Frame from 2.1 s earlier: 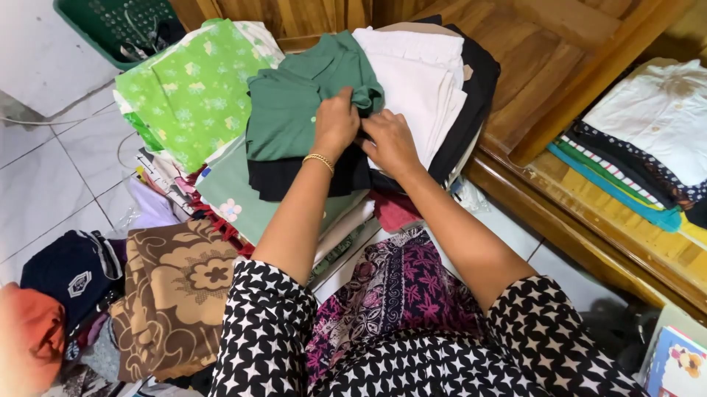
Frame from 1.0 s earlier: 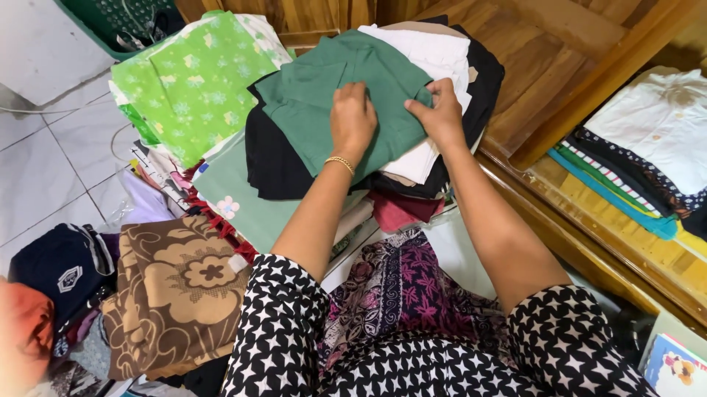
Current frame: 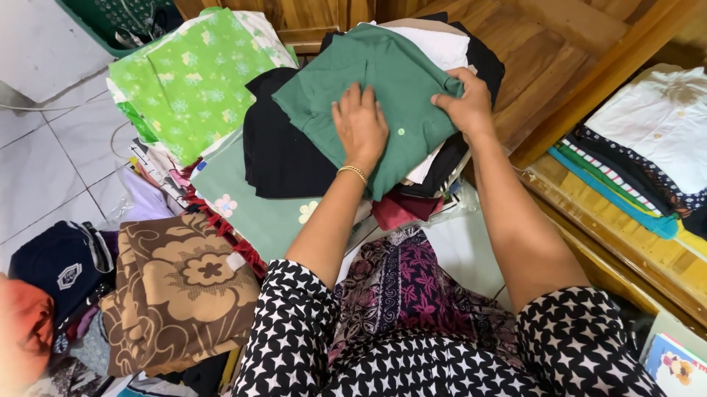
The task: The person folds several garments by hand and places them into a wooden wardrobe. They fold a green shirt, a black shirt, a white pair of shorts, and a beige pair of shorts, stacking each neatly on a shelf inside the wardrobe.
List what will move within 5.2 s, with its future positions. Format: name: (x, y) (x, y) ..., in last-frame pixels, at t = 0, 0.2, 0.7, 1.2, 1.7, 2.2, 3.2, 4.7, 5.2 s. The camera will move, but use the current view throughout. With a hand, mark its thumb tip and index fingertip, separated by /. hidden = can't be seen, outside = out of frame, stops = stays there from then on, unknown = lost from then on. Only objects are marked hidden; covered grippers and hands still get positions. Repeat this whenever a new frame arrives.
green button-up shirt: (370, 101) (366, 102) (364, 99) (360, 102) (422, 84) (425, 91) (444, 100) (586, 174) (619, 182)
left hand: (375, 106)/(371, 89) (350, 120)/(354, 99) (342, 118)/(338, 104) (345, 120)/(339, 106) (377, 96)/(357, 78) (380, 98)/(349, 90) (409, 107)/(399, 81) (550, 159)/(557, 123) (581, 163)/(589, 128)
right hand: (432, 98)/(438, 80) (430, 101)/(434, 80) (404, 93)/(423, 84) (384, 89)/(391, 77) (463, 66)/(474, 54) (466, 82)/(476, 78) (477, 101)/(494, 81) (622, 190)/(640, 177) (650, 203)/(672, 193)

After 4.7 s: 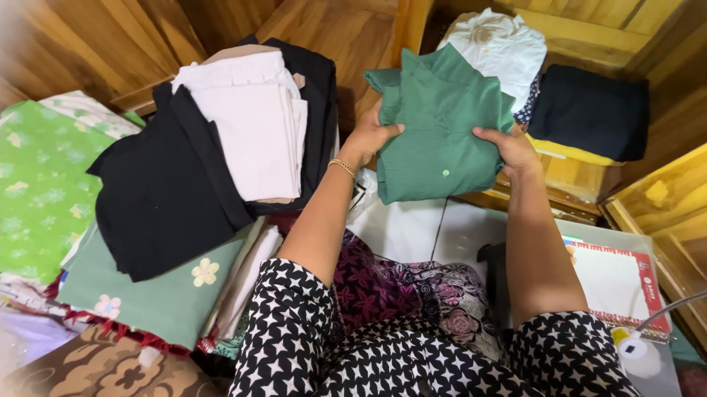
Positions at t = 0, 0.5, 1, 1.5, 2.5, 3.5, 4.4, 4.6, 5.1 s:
green button-up shirt: (440, 128) (468, 124) (484, 117) (492, 98) (508, 62) (500, 52) (492, 53) stops
left hand: (407, 127)/(400, 95) (433, 120)/(427, 88) (447, 113)/(451, 82) (452, 96)/(461, 65) (457, 48)/(477, 21) (459, 31)/outside (496, 58)/(489, 40) (495, 58)/(488, 40) (501, 67)/(492, 51)
right hand: (470, 130)/(481, 114) (496, 132)/(509, 117) (509, 126)/(523, 113) (520, 108)/(535, 96) (538, 69)/(548, 59) (527, 50)/(539, 40) (525, 67)/(551, 63) (534, 73)/(547, 73) (532, 83)/(541, 80)

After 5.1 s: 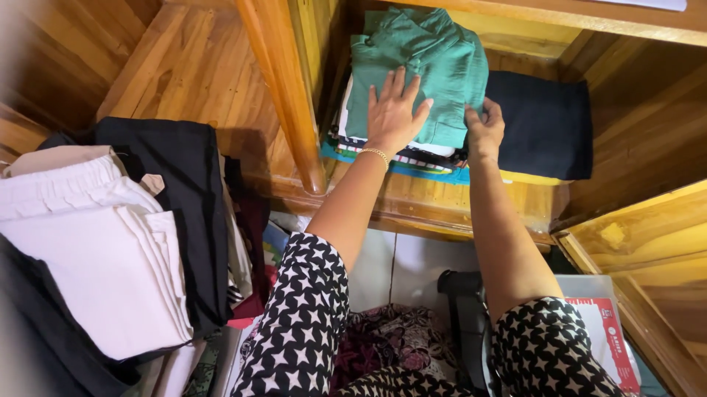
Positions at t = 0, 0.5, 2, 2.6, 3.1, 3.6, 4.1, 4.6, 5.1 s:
left hand: (431, 99)/(418, 76) (433, 106)/(418, 79) (422, 111)/(410, 84) (423, 111)/(410, 84) (423, 108)/(410, 79) (421, 108)/(413, 81) (423, 112)/(415, 82) stops
right hand: (468, 104)/(478, 97) (465, 104)/(474, 98) (429, 108)/(434, 90) (429, 108)/(433, 90) (429, 104)/(433, 87) (431, 104)/(432, 83) (434, 108)/(433, 86) (438, 108)/(437, 86) (441, 109)/(440, 87)

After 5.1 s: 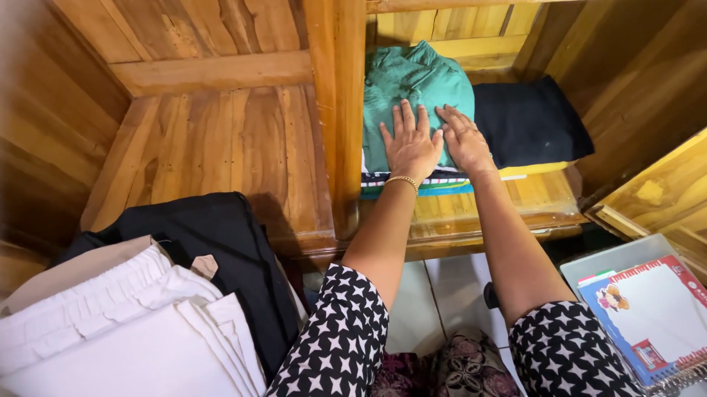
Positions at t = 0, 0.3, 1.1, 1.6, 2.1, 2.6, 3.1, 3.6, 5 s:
left hand: (439, 132)/(421, 109) (441, 131)/(423, 109) (444, 130)/(426, 107) (445, 130)/(426, 107) (442, 129)/(425, 106) (440, 129)/(422, 106) (427, 157)/(408, 121) (412, 168)/(398, 128) (400, 204)/(382, 162)
right hand: (444, 127)/(436, 109) (447, 126)/(437, 108) (450, 125)/(441, 106) (450, 126)/(442, 107) (447, 125)/(439, 107) (441, 121)/(433, 103) (436, 121)/(439, 104) (427, 133)/(431, 113) (405, 171)/(408, 138)

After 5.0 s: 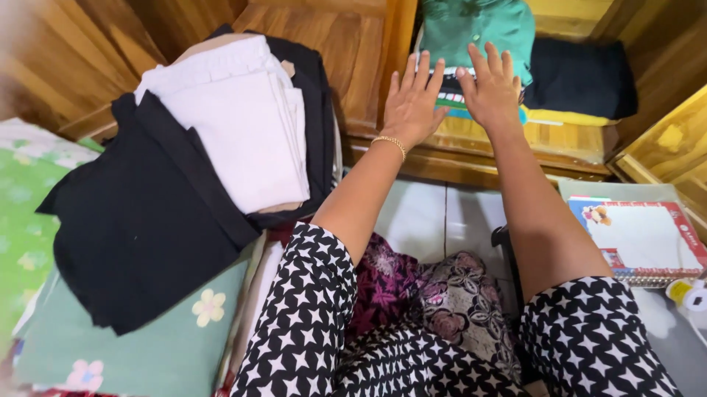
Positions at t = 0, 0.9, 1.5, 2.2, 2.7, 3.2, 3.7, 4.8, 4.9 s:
black folded garment: (144, 215) (144, 215) (144, 215) (144, 215) (154, 214) (156, 215) (154, 212) (191, 168) (211, 161)
left hand: (447, 108)/(442, 61) (377, 118)/(362, 67) (300, 117)/(277, 78) (215, 145)/(200, 116) (199, 152)/(192, 144) (196, 152)/(185, 138) (184, 153)/(173, 137) (196, 90)/(181, 80) (234, 87)/(217, 76)
right hand: (459, 71)/(470, 45) (393, 91)/(395, 59) (314, 114)/(310, 75) (263, 145)/(252, 109) (259, 144)/(249, 114) (244, 163)/(235, 148) (249, 162)/(242, 144) (262, 147)/(247, 125) (287, 135)/(262, 114)

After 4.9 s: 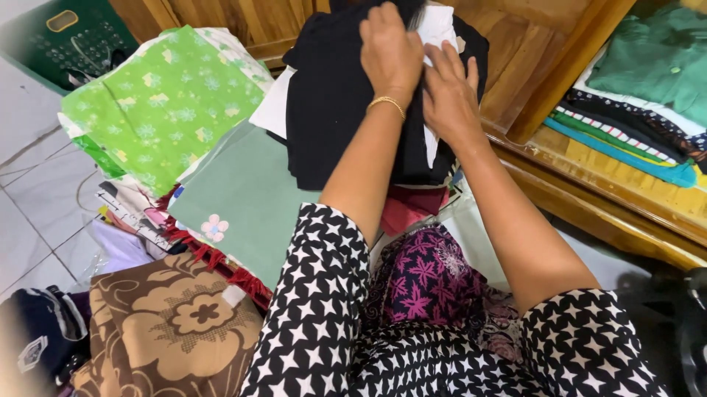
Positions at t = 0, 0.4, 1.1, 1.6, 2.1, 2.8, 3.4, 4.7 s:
black folded garment: (353, 97) (354, 101) (353, 101) (355, 102) (356, 103) (357, 100) (355, 101) (376, 97)
left hand: (405, 36)/(397, 21) (409, 59)/(413, 56) (413, 61)/(405, 60) (399, 37)/(406, 54) (376, 13)/(405, 36) (397, 10)/(395, 43) (411, 52)/(409, 45) (408, 45)/(404, 34)
right hand: (432, 91)/(419, 65) (435, 82)/(428, 74) (424, 96)/(426, 93) (409, 114)/(406, 93) (416, 93)/(413, 102) (398, 115)/(400, 112) (381, 198)/(371, 146) (460, 99)/(444, 90)

